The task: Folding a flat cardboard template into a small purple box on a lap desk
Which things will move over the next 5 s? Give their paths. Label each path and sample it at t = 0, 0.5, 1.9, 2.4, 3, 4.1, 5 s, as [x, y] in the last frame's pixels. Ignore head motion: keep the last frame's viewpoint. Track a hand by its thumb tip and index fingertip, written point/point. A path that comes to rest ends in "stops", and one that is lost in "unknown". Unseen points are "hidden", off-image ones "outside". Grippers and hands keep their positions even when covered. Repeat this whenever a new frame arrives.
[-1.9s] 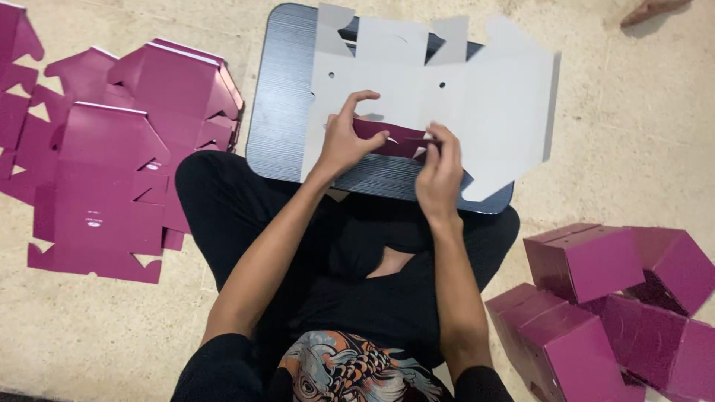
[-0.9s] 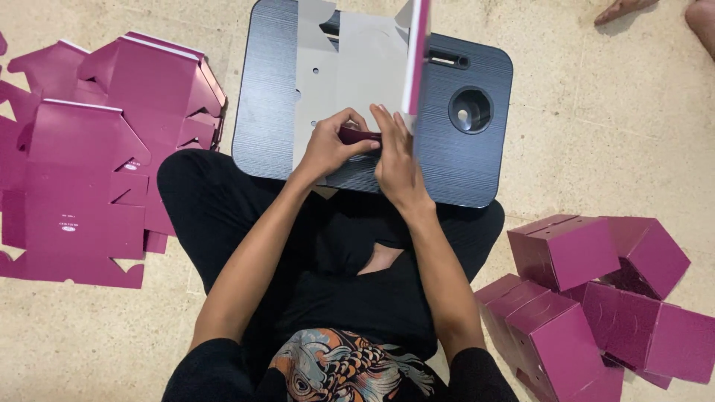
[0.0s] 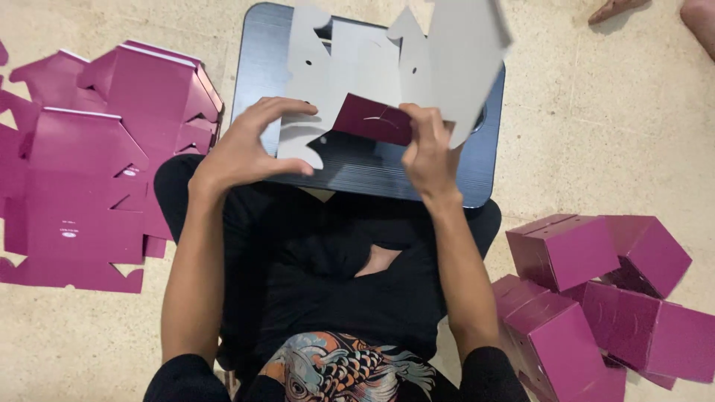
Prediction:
purple cardboard box folded from a flat template: [374, 87] [384, 78] [399, 122] [396, 110] [376, 113] [365, 83] [373, 76]
left hand: [314, 178]/[314, 110] [333, 94]/[328, 62] [413, 134]/[414, 126] [379, 125]/[375, 124] [321, 182]/[351, 143] [358, 121]/[373, 115] [370, 95]/[359, 102]
right hand: [425, 125]/[398, 105] [441, 106]/[416, 89] [437, 136]/[434, 122] [370, 181]/[364, 176] [393, 191]/[382, 167] [413, 139]/[409, 135] [429, 86]/[436, 64]

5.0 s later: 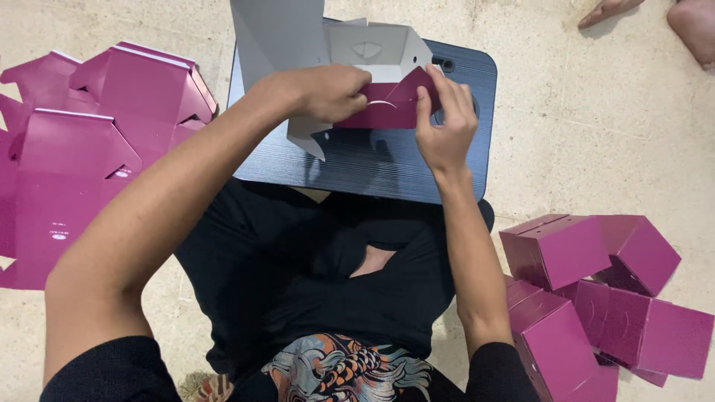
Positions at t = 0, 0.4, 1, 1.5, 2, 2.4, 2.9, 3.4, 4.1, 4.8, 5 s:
purple cardboard box folded from a flat template: [366, 78] [362, 72] [376, 82] [360, 76] [360, 85] [359, 101] [379, 103] [380, 110] [382, 107] [386, 84] [393, 98]
left hand: [364, 97]/[353, 104] [366, 102]/[361, 98] [307, 112]/[321, 83] [333, 70]/[314, 56] [345, 91]/[329, 71] [314, 127]/[307, 113] [325, 88]/[331, 64] [328, 83]/[307, 52] [325, 82]/[329, 63] [344, 85]/[333, 64] [346, 111]/[340, 84]
right hand: [422, 87]/[428, 66] [409, 94]/[395, 75] [430, 100]/[403, 81] [417, 67]/[389, 51] [397, 81]/[382, 51] [334, 160]/[322, 138] [430, 97]/[428, 88] [429, 96]/[437, 68] [448, 80]/[485, 62] [441, 81]/[470, 44] [430, 97]/[449, 53]

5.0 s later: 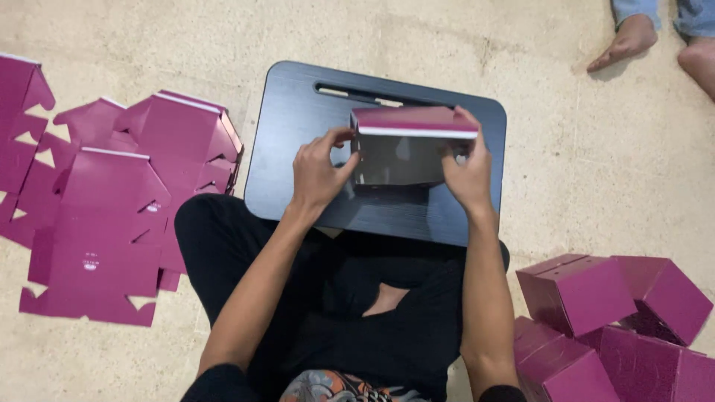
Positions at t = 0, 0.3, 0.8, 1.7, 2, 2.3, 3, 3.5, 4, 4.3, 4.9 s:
purple cardboard box folded from a flat template: [404, 147] [406, 145] [399, 142] [395, 139] [395, 138] [399, 131] [394, 134] stops
left hand: [360, 158]/[355, 135] [350, 154]/[351, 133] [345, 151]/[349, 128] [344, 158]/[360, 119] [359, 171]/[360, 127] [364, 167]/[366, 120] [358, 166]/[362, 126] [364, 170]/[366, 147] [355, 156]/[338, 114] [351, 152]/[343, 117] [351, 150]/[348, 118]
right hand: [440, 146]/[457, 107] [448, 161]/[452, 119] [444, 167]/[452, 127] [441, 175]/[440, 134] [434, 176]/[430, 146] [440, 164]/[439, 137] [431, 173]/[434, 154] [433, 173]/[436, 156] [440, 165]/[459, 136] [443, 164]/[452, 134] [450, 163]/[449, 136]

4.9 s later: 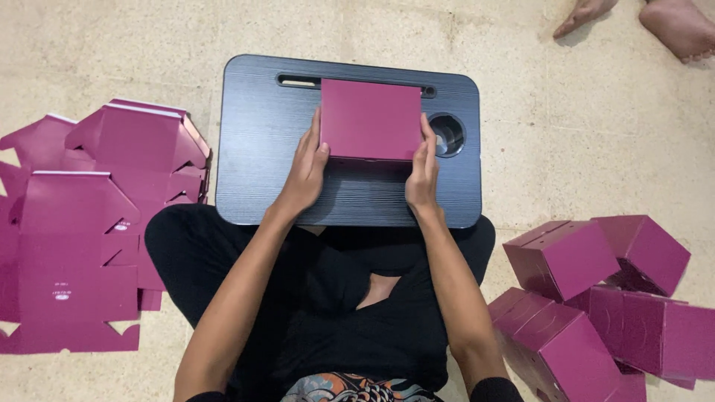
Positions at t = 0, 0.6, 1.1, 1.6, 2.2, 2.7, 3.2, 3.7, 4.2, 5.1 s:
purple cardboard box folded from a flat template: [371, 122] [367, 120] [352, 106] [350, 107] [378, 123] [372, 129] [374, 126] [536, 165] outside [685, 291]
left hand: [324, 141]/[317, 107] [319, 120]/[315, 93] [283, 88]/[298, 62] [270, 82]/[291, 59] [343, 138]/[325, 86] [341, 136]/[315, 96] [332, 128]/[320, 100] [476, 170]/[441, 85] [685, 324]/[675, 241] [656, 282]/[613, 223]
right hand: [428, 143]/[425, 115] [426, 108]/[424, 87] [419, 108]/[431, 59] [416, 97]/[432, 44] [428, 127]/[440, 85] [421, 120]/[422, 96] [423, 117]/[427, 105] [599, 241]/[630, 168] outside unknown

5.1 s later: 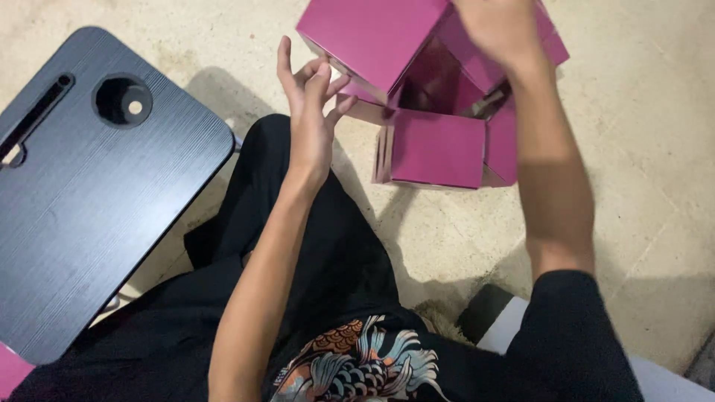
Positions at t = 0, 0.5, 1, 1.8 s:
purple cardboard box folded from a flat template: [374, 39] [373, 52] [383, 56] [381, 56]
left hand: [323, 68]/[283, 40] [347, 95]/[326, 85] [336, 90]/[320, 82] [346, 87]/[339, 78]

